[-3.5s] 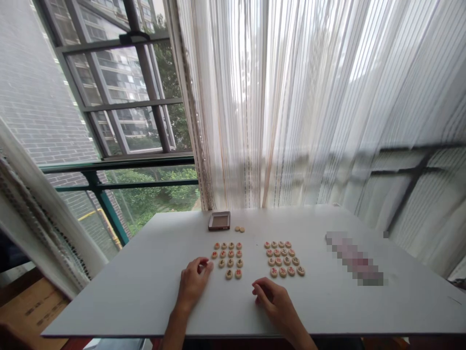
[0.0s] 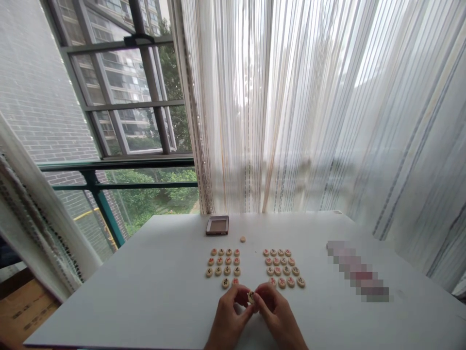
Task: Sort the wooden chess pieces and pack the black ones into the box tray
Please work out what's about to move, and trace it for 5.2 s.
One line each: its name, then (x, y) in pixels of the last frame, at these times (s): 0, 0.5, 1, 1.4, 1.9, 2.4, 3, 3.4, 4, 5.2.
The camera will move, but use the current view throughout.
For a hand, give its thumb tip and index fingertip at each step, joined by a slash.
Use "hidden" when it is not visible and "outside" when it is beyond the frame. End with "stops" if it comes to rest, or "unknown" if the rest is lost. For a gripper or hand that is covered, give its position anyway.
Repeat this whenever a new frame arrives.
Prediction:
left hand: (257, 302)/(253, 297) (256, 301)/(255, 292) (257, 304)/(255, 296) (256, 301)/(255, 292) (252, 294)/(253, 292) (253, 294)/(252, 301) (252, 295)/(253, 290) (255, 298)/(255, 289) (258, 306)/(256, 298) (252, 297)/(252, 288)
right hand: (255, 295)/(254, 298) (256, 293)/(254, 294) (256, 293)/(255, 300) (255, 296)/(252, 292) (252, 299)/(249, 291) (248, 306)/(248, 299) (251, 299)/(250, 289) (254, 295)/(249, 289) (255, 293)/(254, 300) (254, 299)/(252, 289)

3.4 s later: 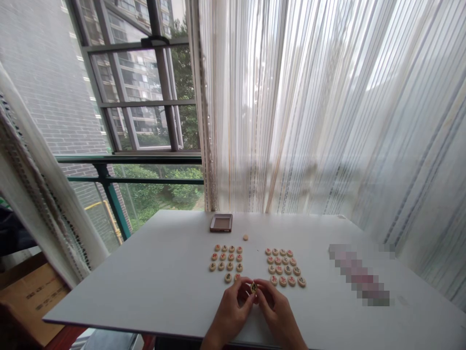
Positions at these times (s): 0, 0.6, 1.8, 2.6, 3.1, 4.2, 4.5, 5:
round wooden chess piece with black character: (253, 288) (254, 293) (254, 287) (252, 292) (252, 288) (253, 290) (230, 283) (215, 290)
left hand: (257, 292)/(256, 284) (259, 299)/(257, 293) (254, 291)/(254, 283) (247, 284)/(252, 285) (255, 294)/(255, 284) (256, 296)/(256, 286) (232, 285)/(234, 275) (218, 284)/(222, 283)
right hand: (256, 290)/(251, 284) (257, 287)/(255, 295) (256, 293)/(254, 283) (254, 295)/(252, 286) (256, 292)/(254, 285) (259, 288)/(256, 290) stops

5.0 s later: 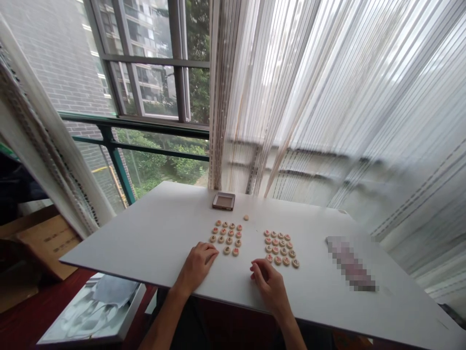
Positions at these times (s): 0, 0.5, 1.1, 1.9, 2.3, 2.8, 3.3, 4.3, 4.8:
round wooden chess piece with black character: (215, 258) (201, 262) (209, 256) (218, 249) stops
left hand: (217, 254)/(221, 253) (210, 258)/(210, 249) (210, 248)/(210, 253) (218, 251)/(219, 250) (218, 251)/(223, 248) (218, 251)/(223, 248) (218, 251)/(223, 248) (223, 237)/(224, 232) (248, 219)/(251, 218)
right hand: (254, 264)/(251, 265) (254, 265)/(251, 267) (253, 265)/(250, 267) (253, 264)/(250, 267) (248, 267)/(244, 258) (228, 263)/(226, 250) (230, 263)/(227, 251) (241, 254)/(238, 251) (272, 234)/(268, 235)

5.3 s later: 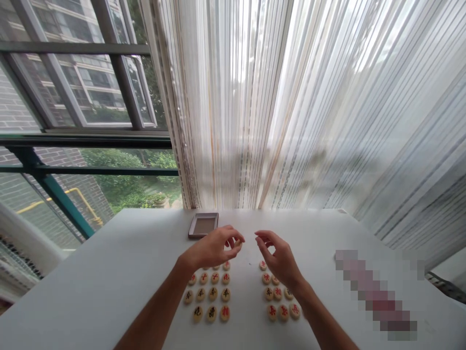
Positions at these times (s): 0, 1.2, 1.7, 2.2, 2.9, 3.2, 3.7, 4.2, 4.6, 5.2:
round wooden chess piece with black character: (237, 241) (249, 255) (250, 253) (249, 256) (249, 247) (254, 250) (254, 251) (253, 250) (252, 249) (256, 259)
left hand: (240, 247)/(245, 243) (247, 264)/(251, 254) (248, 259)/(250, 253) (250, 260)/(252, 253) (250, 250)/(252, 245) (256, 251)/(252, 245) (257, 257)/(254, 248) (255, 253)/(254, 248) (257, 256)/(254, 249) (259, 267)/(258, 257)
right hand: (258, 238)/(254, 234) (253, 256)/(254, 257) (252, 261)/(248, 249) (250, 264)/(251, 258) (281, 239)/(281, 236) (260, 257)/(258, 250) (259, 258)/(255, 249) (257, 257)/(254, 249) (254, 256)/(253, 248) (257, 254)/(254, 255)

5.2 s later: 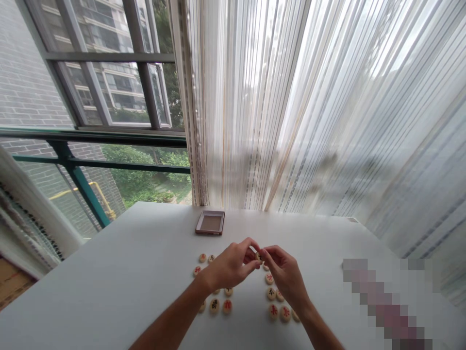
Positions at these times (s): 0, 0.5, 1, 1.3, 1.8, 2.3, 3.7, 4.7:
round wooden chess piece with black character: (261, 257) (252, 324) (251, 329) (254, 331) (259, 335) (258, 330) hidden (262, 333)
left hand: (264, 264)/(262, 255) (258, 340)/(253, 319) (258, 333)/(251, 326) (263, 327)/(254, 329) (260, 336)/(259, 328) (262, 342)/(261, 325) (258, 327)/(254, 330) outside/(264, 334)
right hand: (262, 251)/(259, 253) (257, 343)/(251, 318) (258, 349)/(250, 324) outside/(254, 325) (259, 346)/(254, 315) (263, 341)/(253, 312) outside/(252, 328) (262, 341)/(256, 325)

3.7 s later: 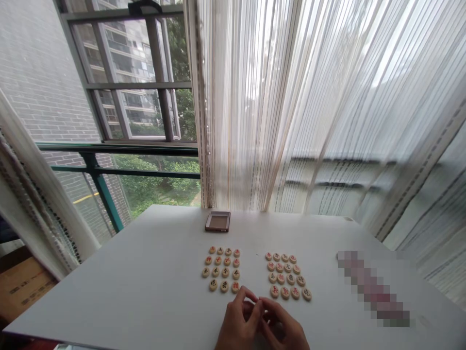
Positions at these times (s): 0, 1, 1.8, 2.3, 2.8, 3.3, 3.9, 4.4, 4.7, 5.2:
round wooden chess piece with black character: hidden (265, 305) (262, 312) (198, 280) (201, 287) (200, 288) (201, 289) (203, 285) stops
left hand: (262, 298)/(259, 304) (271, 320)/(267, 306) (261, 323)/(265, 314) (199, 285)/(198, 274) (201, 290)/(198, 283) (202, 291)/(203, 285) stops
right hand: (260, 317)/(257, 302) (265, 309)/(260, 301) (265, 307)/(261, 311) (266, 309)/(261, 312) (266, 309)/(261, 313) (267, 308)/(262, 309) (264, 311)/(259, 311) stops

